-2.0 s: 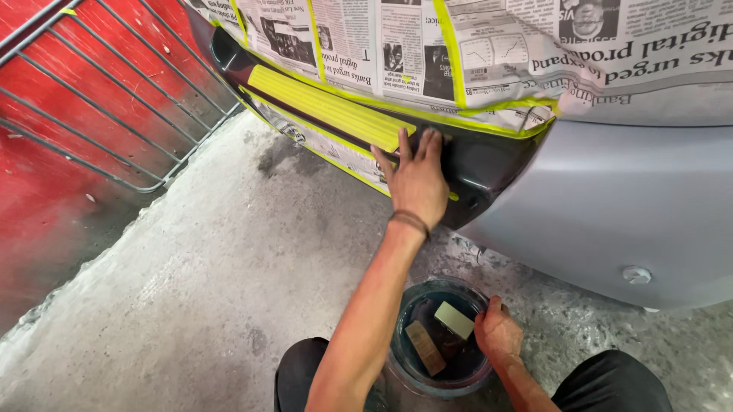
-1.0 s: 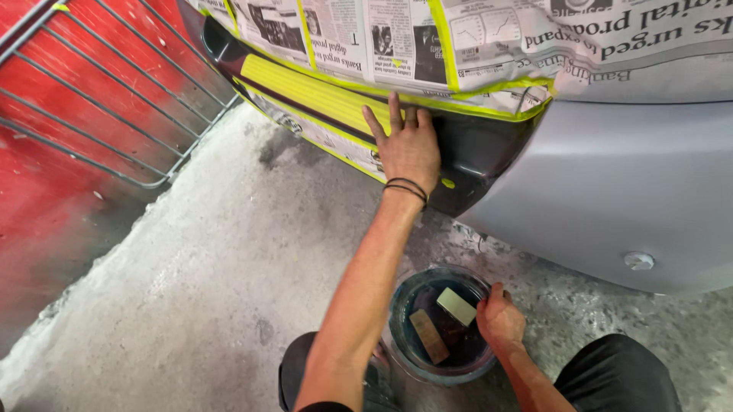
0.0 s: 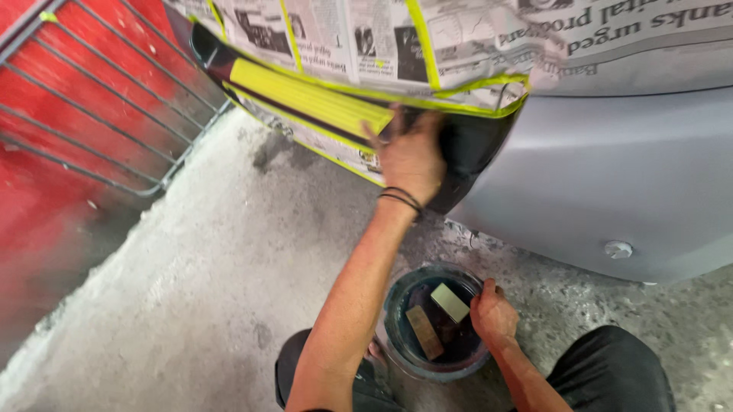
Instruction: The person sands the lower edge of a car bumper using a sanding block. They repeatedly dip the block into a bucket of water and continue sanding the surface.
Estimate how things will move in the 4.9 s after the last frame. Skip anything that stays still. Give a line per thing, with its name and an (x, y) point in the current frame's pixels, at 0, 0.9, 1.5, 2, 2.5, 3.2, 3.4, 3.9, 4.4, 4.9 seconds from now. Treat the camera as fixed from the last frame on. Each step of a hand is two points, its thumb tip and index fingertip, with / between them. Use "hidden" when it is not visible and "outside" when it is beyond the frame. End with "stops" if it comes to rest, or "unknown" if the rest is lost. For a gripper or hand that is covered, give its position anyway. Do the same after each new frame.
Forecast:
dark grey sanding block: (419, 119) (463, 154) (436, 159) (437, 161) (409, 230) (474, 275) (454, 169) (408, 113) (400, 106) (391, 101)
left hand: (436, 150)/(452, 114) (441, 186)/(465, 143) (434, 185)/(432, 136) (434, 191)/(442, 148) (404, 249)/(406, 216) (430, 272)/(430, 255) (442, 278)/(445, 262) (452, 287)/(460, 262) (438, 274)/(452, 259) (431, 270)/(441, 261)
right hand: (475, 290)/(487, 279) (465, 293)/(478, 279) (461, 294)/(478, 282) (467, 293)/(481, 280) (460, 289)/(473, 265) (478, 286)/(482, 261) (461, 188)/(454, 165) (401, 147)/(400, 119) (400, 117)/(400, 100) (388, 108)/(388, 96)

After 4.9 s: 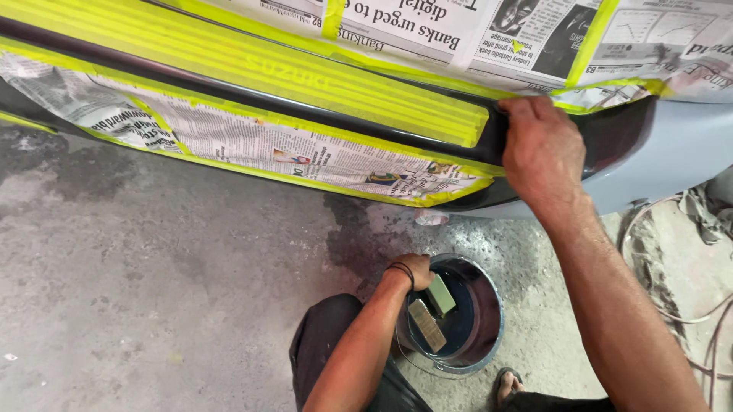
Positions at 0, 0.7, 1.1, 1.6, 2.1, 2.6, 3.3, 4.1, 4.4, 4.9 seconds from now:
dark grey sanding block: (507, 109) (475, 105) (629, 132) (644, 143) (653, 124) (658, 125) (574, 143) (560, 133) (520, 140) (582, 149)
left hand: (434, 275)/(426, 263) (433, 274)/(428, 259) (430, 273)/(426, 258) (425, 273)/(425, 253) (419, 273)/(420, 252) stops
right hand: (503, 116)/(493, 102) (495, 122)/(484, 105) (594, 163)/(594, 130) (614, 181)/(608, 136) (621, 174)/(616, 130) (630, 167)/(619, 130) (542, 182)/(550, 124) (542, 176)/(542, 119) (503, 177)/(510, 123) (552, 191)/(551, 132)

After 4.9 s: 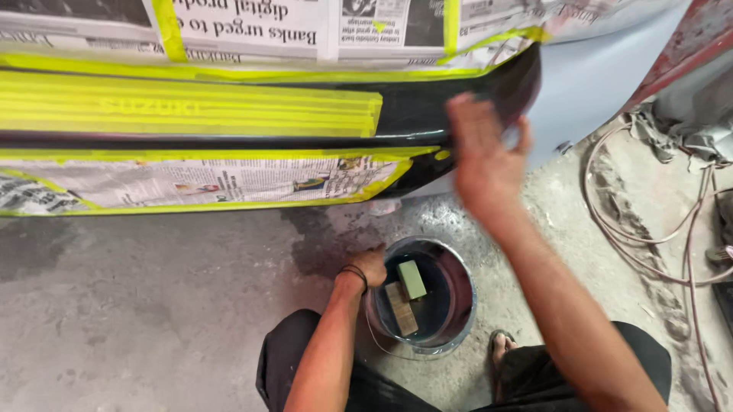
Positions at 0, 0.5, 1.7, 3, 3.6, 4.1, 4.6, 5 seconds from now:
dark grey sanding block: (474, 109) (476, 126) (448, 130) (487, 171) (463, 184) (471, 186) (455, 225) (450, 242)
left hand: (380, 268)/(384, 245) (382, 269)/(386, 239) (384, 275)/(384, 243) (397, 277)/(387, 241) (396, 280)/(388, 240) (401, 279)/(390, 238) (435, 240)/(443, 220) (451, 249)/(446, 237)
right hand: (460, 157)/(440, 98) (461, 172)/(453, 120) (432, 149)/(441, 130) (462, 163)/(484, 171) (455, 150)/(472, 164) (449, 171)/(462, 189) (455, 231)/(463, 214) (460, 236)/(450, 235)

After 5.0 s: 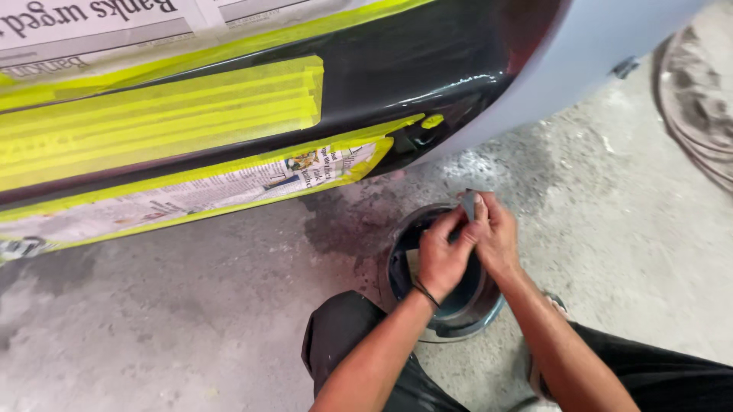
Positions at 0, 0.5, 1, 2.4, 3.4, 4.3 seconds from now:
dark grey sanding block: (468, 207) (389, 206) hidden (436, 121) (458, 119) (449, 124)
left hand: (468, 219)/(463, 202) (392, 216)/(376, 201) (422, 152)/(385, 147) (459, 135)/(426, 116) (478, 143)/(459, 106) (472, 140)/(427, 127)
right hand: (481, 199)/(469, 197) (396, 218)/(393, 213) (421, 212)/(422, 206) (418, 213)/(417, 200) (421, 211)/(413, 199) (423, 216)/(418, 200)

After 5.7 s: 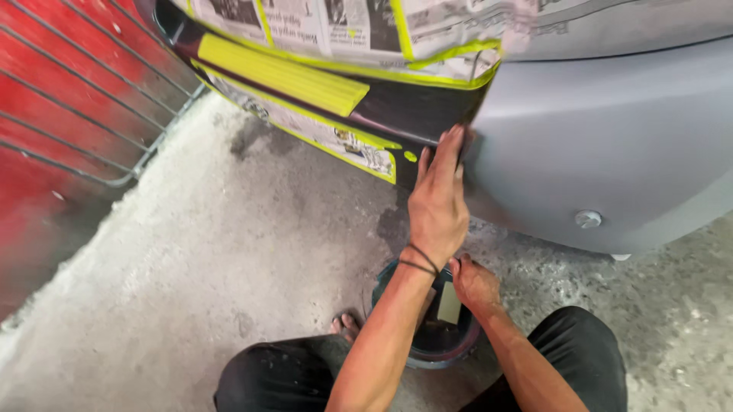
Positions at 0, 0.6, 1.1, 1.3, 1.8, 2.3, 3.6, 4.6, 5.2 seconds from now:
dark grey sanding block: (466, 142) (490, 90) (465, 150) (410, 208) (469, 223) (478, 230) (532, 50) (413, 178) (407, 115)
left hand: (463, 152)/(462, 110) (476, 134)/(477, 100) (457, 171)/(458, 132) (401, 226)/(401, 210) (427, 237)/(403, 210) (461, 239)/(465, 227) (407, 228)/(407, 212) (428, 233)/(435, 235) (438, 322)/(441, 315)
right hand: (449, 258)/(460, 258) (447, 257)/(460, 260) (451, 256)/(462, 258) (452, 255)/(458, 251) (479, 234)/(479, 231) (476, 229)/(483, 204) (544, 57)/(544, 47) (423, 180)/(400, 157) (386, 155)/(407, 116)

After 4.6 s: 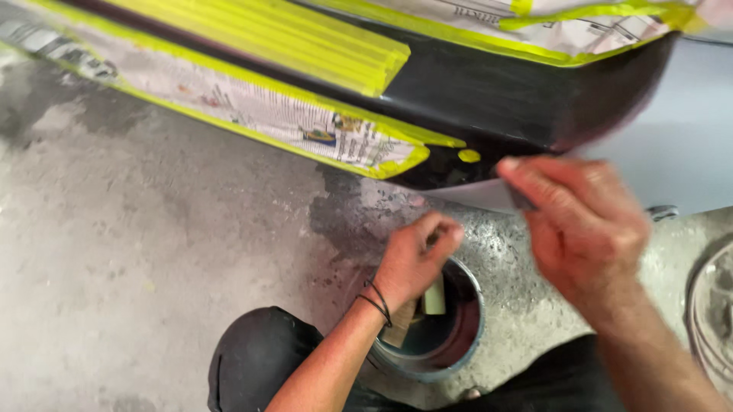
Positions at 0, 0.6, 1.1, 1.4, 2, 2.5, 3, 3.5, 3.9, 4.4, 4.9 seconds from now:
dark grey sanding block: (521, 192) (461, 94) (613, 88) (650, 75) (679, 58) (660, 79) (631, 94) (487, 78) (477, 78) (446, 86) (544, 127)
left hand: (459, 239)/(455, 238) (439, 322)/(430, 310) (452, 322)/(446, 309) (445, 301)/(439, 290) (441, 298)/(434, 285) (439, 295)/(434, 282) (432, 286)/(426, 276) (416, 279)/(414, 277) (419, 276)/(418, 269) (433, 288)/(455, 279) (435, 284)/(439, 285)
right hand: (524, 191)/(507, 163) (426, 150)/(465, 96) (580, 164)/(576, 92) (605, 167)/(610, 96) (671, 135)/(636, 67) (648, 152)/(624, 92) (614, 177)/(577, 95) (419, 159)/(468, 70) (412, 146)/(470, 86) (378, 137)/(427, 78) (451, 161)/(506, 102)

